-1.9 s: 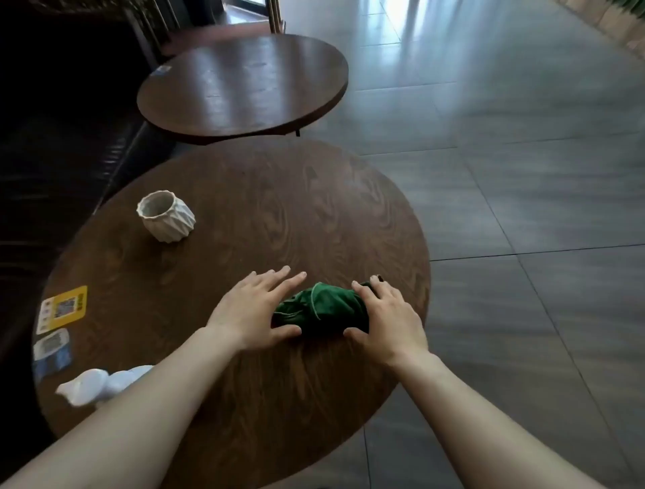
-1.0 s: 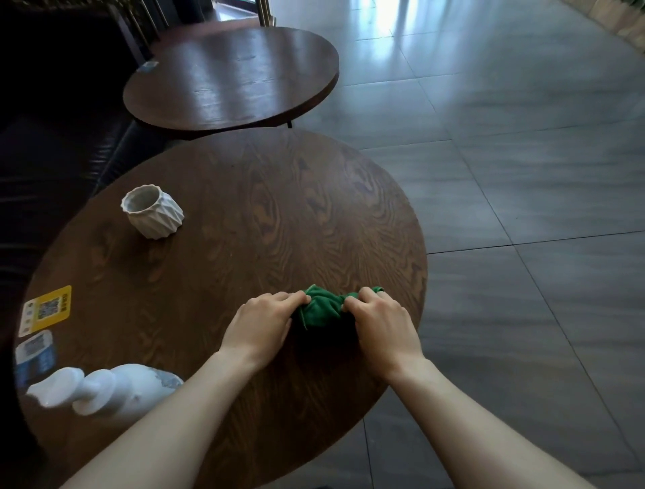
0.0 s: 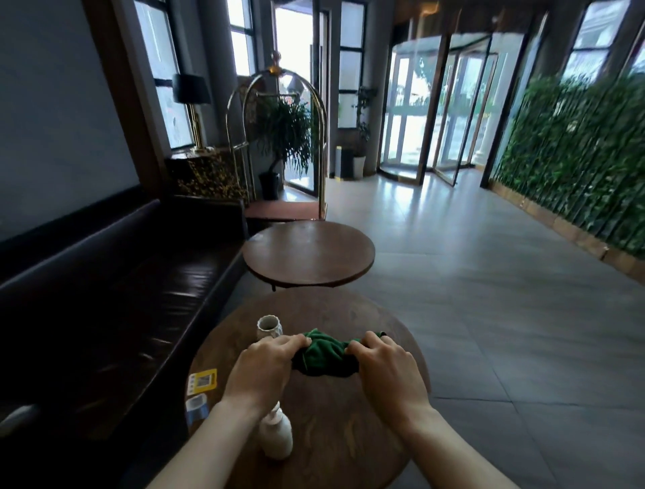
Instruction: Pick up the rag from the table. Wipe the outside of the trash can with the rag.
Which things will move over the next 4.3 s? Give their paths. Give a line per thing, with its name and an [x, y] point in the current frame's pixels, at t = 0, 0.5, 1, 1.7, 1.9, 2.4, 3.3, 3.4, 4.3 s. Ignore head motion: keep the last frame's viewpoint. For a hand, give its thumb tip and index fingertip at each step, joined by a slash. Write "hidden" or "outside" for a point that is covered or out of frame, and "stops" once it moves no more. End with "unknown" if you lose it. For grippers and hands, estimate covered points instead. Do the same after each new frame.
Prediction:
green rag: [326, 355] [200, 400] outside outside outside outside outside outside outside
left hand: [291, 355]/[310, 333] [139, 396]/[176, 349] outside/[67, 417] outside outside outside outside outside outside
right hand: [358, 359]/[345, 344] [278, 397]/[251, 376] [235, 488]/[197, 439] outside outside outside outside outside outside

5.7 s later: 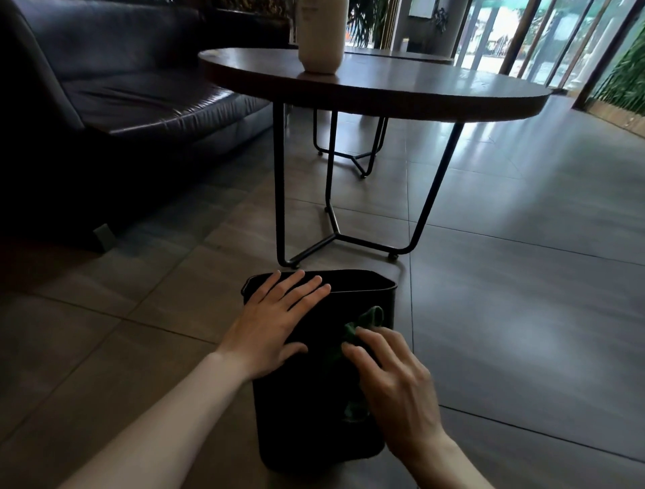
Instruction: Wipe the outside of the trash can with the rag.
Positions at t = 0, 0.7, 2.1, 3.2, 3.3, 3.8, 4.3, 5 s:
green rag: [365, 353] [348, 345] [358, 339] [353, 313] [352, 331] [358, 339] [362, 362] [370, 315]
left hand: [311, 346]/[326, 280] [308, 335]/[323, 273] [308, 340]/[324, 276] [308, 333]/[322, 274] [306, 332]/[323, 275] [303, 338]/[322, 273] [297, 344]/[323, 274] [296, 343]/[322, 273]
right hand: [359, 369]/[354, 347] [320, 413]/[305, 347] [331, 357]/[319, 321] [328, 337]/[329, 299] [320, 360]/[314, 324] [338, 368]/[321, 339] [334, 399]/[310, 366] [340, 330]/[332, 298]

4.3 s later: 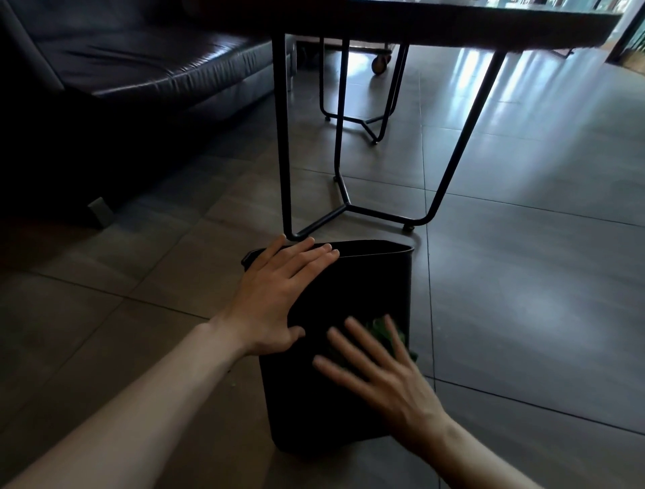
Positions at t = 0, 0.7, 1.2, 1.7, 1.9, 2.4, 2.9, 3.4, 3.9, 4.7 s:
green rag: [381, 345] [392, 292] [401, 313] [399, 349] [401, 295] [417, 358] [420, 272] [387, 289] [368, 282] [287, 312]
black trash can: [331, 347] [332, 347] [333, 348] [332, 347] [333, 345] [334, 351] [313, 350] [298, 359] [292, 362] [257, 375]
left hand: [307, 327]/[335, 246] [305, 325]/[335, 245] [307, 329]/[334, 246] [307, 333]/[333, 248] [308, 328]/[335, 247] [306, 338]/[336, 253] [257, 347]/[277, 252] [227, 344]/[244, 260] [347, 328]/[329, 246] [241, 298]/[258, 239]
right hand: [349, 385]/[323, 350] [356, 310]/[347, 273] [365, 338]/[352, 301] [367, 379]/[345, 343] [372, 313]/[359, 274] [379, 385]/[355, 352] [437, 278]/[417, 232] [396, 280]/[361, 242] [370, 285]/[337, 243] [294, 345]/[255, 292]

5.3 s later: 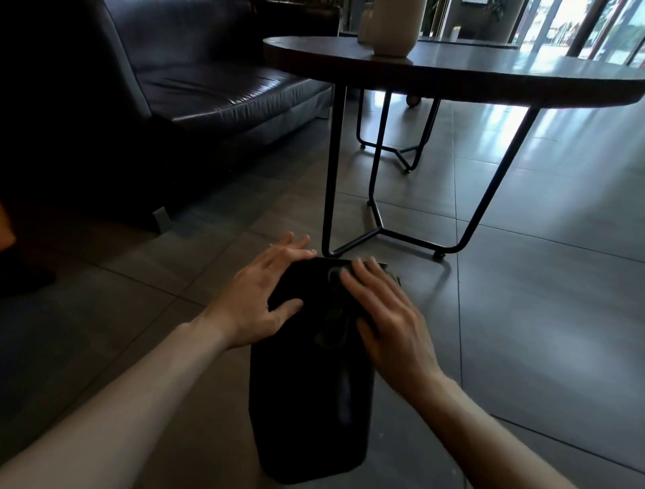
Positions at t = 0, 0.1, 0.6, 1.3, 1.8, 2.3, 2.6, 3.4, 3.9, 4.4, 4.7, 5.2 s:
green rag: [348, 298] [342, 291] [344, 318] [335, 308] [346, 386] [336, 392] [329, 301] [318, 292] [332, 368] [381, 289] [360, 312] [394, 327]
black trash can: [312, 368] [312, 368] [311, 366] [303, 364] [295, 357] [298, 358] [300, 361] [304, 363] [301, 361] [284, 361] [274, 363] [347, 365]
left hand: [299, 301]/[313, 252] [299, 300]/[313, 251] [296, 299]/[309, 252] [274, 302]/[282, 255] [263, 299]/[268, 252] [267, 298]/[273, 251] [275, 299]/[281, 250] [275, 302]/[284, 252] [277, 309]/[283, 257] [272, 329]/[260, 275] [253, 337]/[252, 277] [326, 296]/[329, 242]
right hand: [362, 313]/[348, 271] [358, 304]/[345, 258] [354, 335]/[337, 304] [348, 319]/[333, 285] [326, 416]/[301, 393] [292, 423]/[266, 411] [343, 309]/[327, 281] [331, 309]/[314, 269] [345, 396]/[322, 370] [393, 289]/[363, 244] [358, 310]/[336, 294] [380, 313]/[360, 291]

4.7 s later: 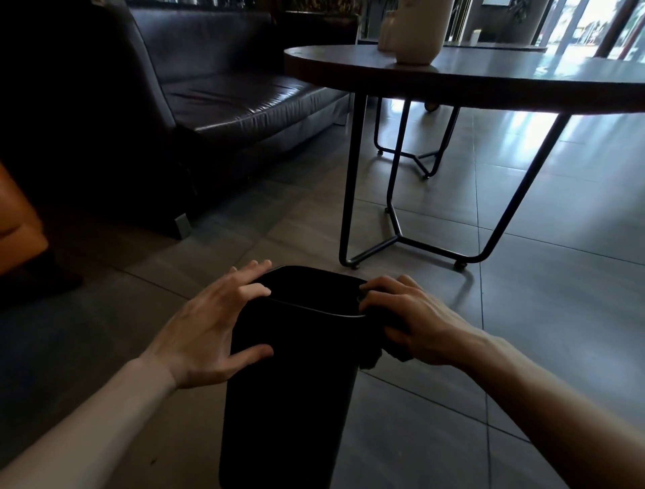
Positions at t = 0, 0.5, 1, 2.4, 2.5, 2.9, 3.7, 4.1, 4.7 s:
green rag: [381, 328] [418, 346] [410, 344] [399, 334] [383, 345] [400, 413] [397, 322] [393, 433] [410, 408]
black trash can: [292, 379] [368, 385] [384, 405] [357, 406] stops
left hand: [272, 351]/[272, 289] [348, 312]/[351, 256] [382, 369]/[383, 294] [313, 359]/[308, 303] [312, 358]/[307, 302] [314, 361]/[311, 304] [313, 368]/[312, 309] [315, 368]/[312, 310] [318, 379]/[314, 314]
right hand: [379, 325]/[356, 308] [404, 330]/[382, 307] [388, 328]/[381, 301] [404, 346]/[398, 301] [391, 359]/[385, 313] [376, 446]/[350, 414] [398, 338]/[397, 293] [362, 467]/[338, 434] [366, 449]/[351, 413]

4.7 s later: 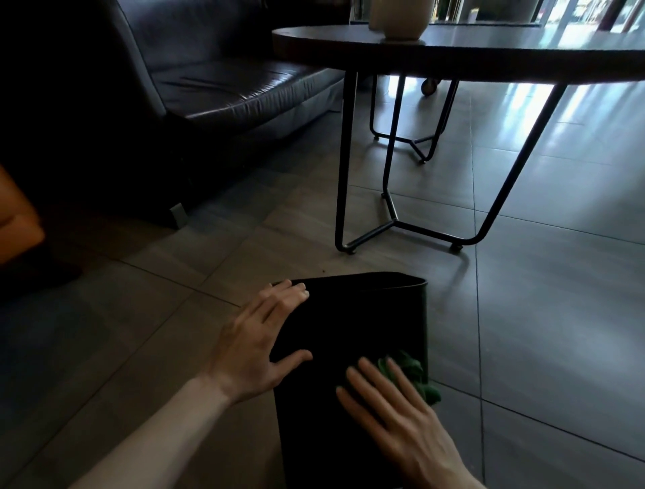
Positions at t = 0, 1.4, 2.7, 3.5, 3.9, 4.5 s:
green rag: [401, 379] [384, 344] [415, 305] [413, 360] [429, 323] [421, 270]
black trash can: [351, 381] [349, 381] [351, 382] [347, 388] [427, 382] [397, 371]
left hand: [312, 353]/[306, 291] [310, 349]/[304, 290] [309, 353]/[307, 291] [289, 361]/[296, 303] [412, 400]/[407, 284] [401, 344]/[375, 260]
right hand: [359, 419]/[344, 385] [382, 369]/[367, 334] [430, 306]/[405, 278] [413, 368]/[400, 322] [409, 333]/[419, 287] [427, 286]/[426, 240]

